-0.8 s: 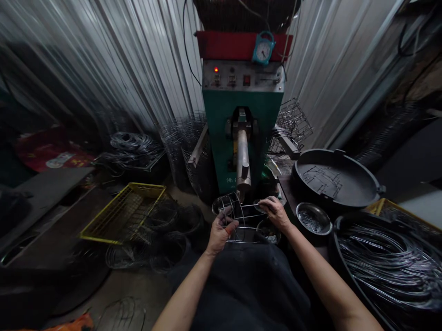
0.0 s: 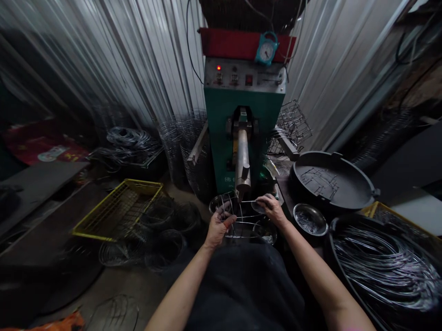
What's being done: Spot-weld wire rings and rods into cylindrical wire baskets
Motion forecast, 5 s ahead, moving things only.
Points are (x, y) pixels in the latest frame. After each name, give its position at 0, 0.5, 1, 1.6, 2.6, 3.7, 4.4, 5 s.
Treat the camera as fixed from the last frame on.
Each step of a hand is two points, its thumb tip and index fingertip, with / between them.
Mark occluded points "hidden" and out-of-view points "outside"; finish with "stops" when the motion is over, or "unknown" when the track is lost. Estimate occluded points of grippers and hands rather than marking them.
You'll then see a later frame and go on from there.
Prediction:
left hand: (235, 216)/(229, 202) (235, 216)/(229, 202) (235, 218)/(229, 203) (235, 216)/(229, 201) (235, 215)/(229, 202) (232, 211)/(229, 204) (234, 209)/(230, 203) (233, 203)/(230, 198)

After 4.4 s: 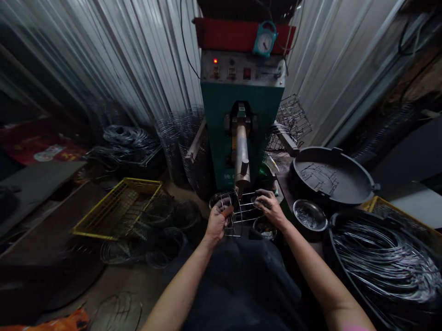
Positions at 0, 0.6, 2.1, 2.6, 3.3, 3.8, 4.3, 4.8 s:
cylindrical wire basket: (239, 211) (239, 209) (232, 259) (226, 240) (229, 227) (234, 214) (236, 211) (236, 209)
left hand: (233, 206)/(230, 200) (233, 201)/(230, 195) (195, 250)/(217, 245) (222, 265)/(219, 245) (233, 236)/(231, 226) (239, 221)/(237, 214) (238, 212)/(235, 206) (238, 210)/(235, 204)
right hand: (256, 202)/(255, 203) (254, 197)/(253, 198) (280, 214)/(276, 216) (264, 209)/(260, 214) (249, 213)/(252, 215) (250, 202)/(256, 204) (247, 196)/(253, 198) (246, 195)/(253, 196)

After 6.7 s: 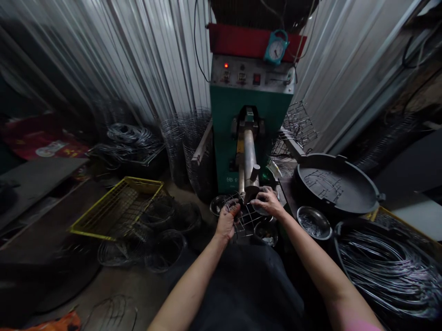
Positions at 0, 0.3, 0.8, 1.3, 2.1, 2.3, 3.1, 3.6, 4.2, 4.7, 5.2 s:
cylindrical wire basket: (244, 216) (245, 217) (233, 237) (218, 271) (231, 306) (227, 315) (227, 314) (240, 295) (241, 278) (244, 266) (244, 267)
left hand: (241, 205)/(237, 200) (241, 204)/(237, 201) (212, 233)/(216, 225) (222, 243)/(224, 221) (213, 309)/(216, 302) (209, 317)/(201, 330) (212, 240)/(216, 217) (231, 231)/(237, 220) (230, 218)/(239, 209) (233, 211)/(241, 205) (235, 211)/(242, 206)
right hand: (251, 199)/(256, 203) (250, 200)/(255, 203) (265, 224)/(269, 226) (232, 239)/(236, 230) (251, 234)/(239, 246) (248, 250)/(230, 254) (260, 251)/(249, 236) (254, 226)/(250, 223) (254, 218)/(247, 212) (252, 208)/(250, 207) (250, 207)/(249, 208)

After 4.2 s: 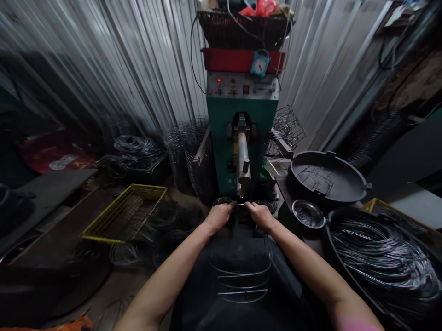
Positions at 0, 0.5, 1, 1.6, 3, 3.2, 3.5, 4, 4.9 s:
cylindrical wire basket: (241, 261) (243, 251) (243, 252) (245, 250) (233, 273) (233, 261) (226, 252) (231, 250) (227, 245)
left hand: (229, 210)/(237, 203) (231, 204)/(238, 199) (233, 203)/(239, 199) (233, 203)/(239, 199) (205, 264)/(215, 272) (207, 259)/(216, 256) (204, 264)/(204, 255) (222, 260)/(218, 252) (228, 256)/(224, 251)
right hand: (251, 209)/(245, 205) (248, 201)/(247, 200) (246, 200)/(246, 202) (252, 199)/(254, 206) (265, 219)/(263, 228) (272, 218)/(267, 226) (287, 212)/(284, 209) (306, 216)/(304, 217) (247, 223)/(248, 229)

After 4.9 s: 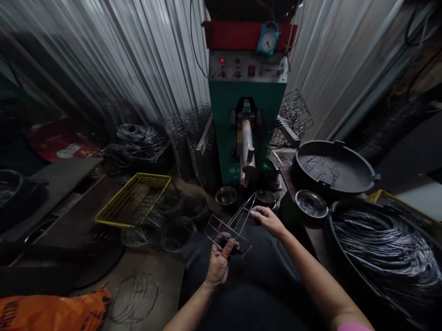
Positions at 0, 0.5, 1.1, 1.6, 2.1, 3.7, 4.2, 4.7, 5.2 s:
cylindrical wire basket: (231, 231) (233, 222) (233, 209) (233, 205) (231, 205) (237, 226) (230, 223) (230, 228) (234, 228)
small wire piece: (249, 211) (248, 203) (249, 190) (249, 188) hidden hidden hidden hidden hidden
left hand: (232, 241)/(228, 236) (233, 233)/(229, 230) (236, 216)/(233, 214) (237, 210)/(234, 208) (235, 210)/(231, 208) (238, 230)/(231, 225) (230, 225)/(226, 222) (230, 228)/(227, 224) (233, 228)/(230, 224)
right hand: (250, 211)/(251, 217) (251, 204)/(249, 209) (252, 192)/(251, 196) (250, 187)/(250, 191) (249, 205)/(247, 208) (311, 207)/(308, 207) unknown

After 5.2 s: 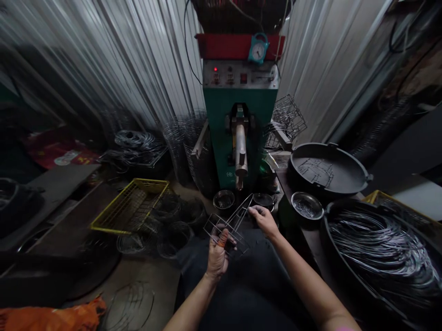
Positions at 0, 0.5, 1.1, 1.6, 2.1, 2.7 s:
cylindrical wire basket: (227, 231) (223, 228) (226, 213) (226, 211) (222, 208) (222, 208)
small wire piece: (247, 209) (242, 205) (243, 193) (243, 189) hidden hidden
left hand: (226, 231)/(224, 227) (223, 230)/(221, 226) (226, 216)/(223, 213) (226, 210)/(224, 209) (227, 210)/(223, 208) (221, 205)/(221, 204)
right hand: (248, 208)/(249, 215) (244, 204)/(244, 211) (246, 194)/(245, 200) (244, 189)/(244, 195) (242, 206)/(240, 205) (238, 216)/(234, 217)

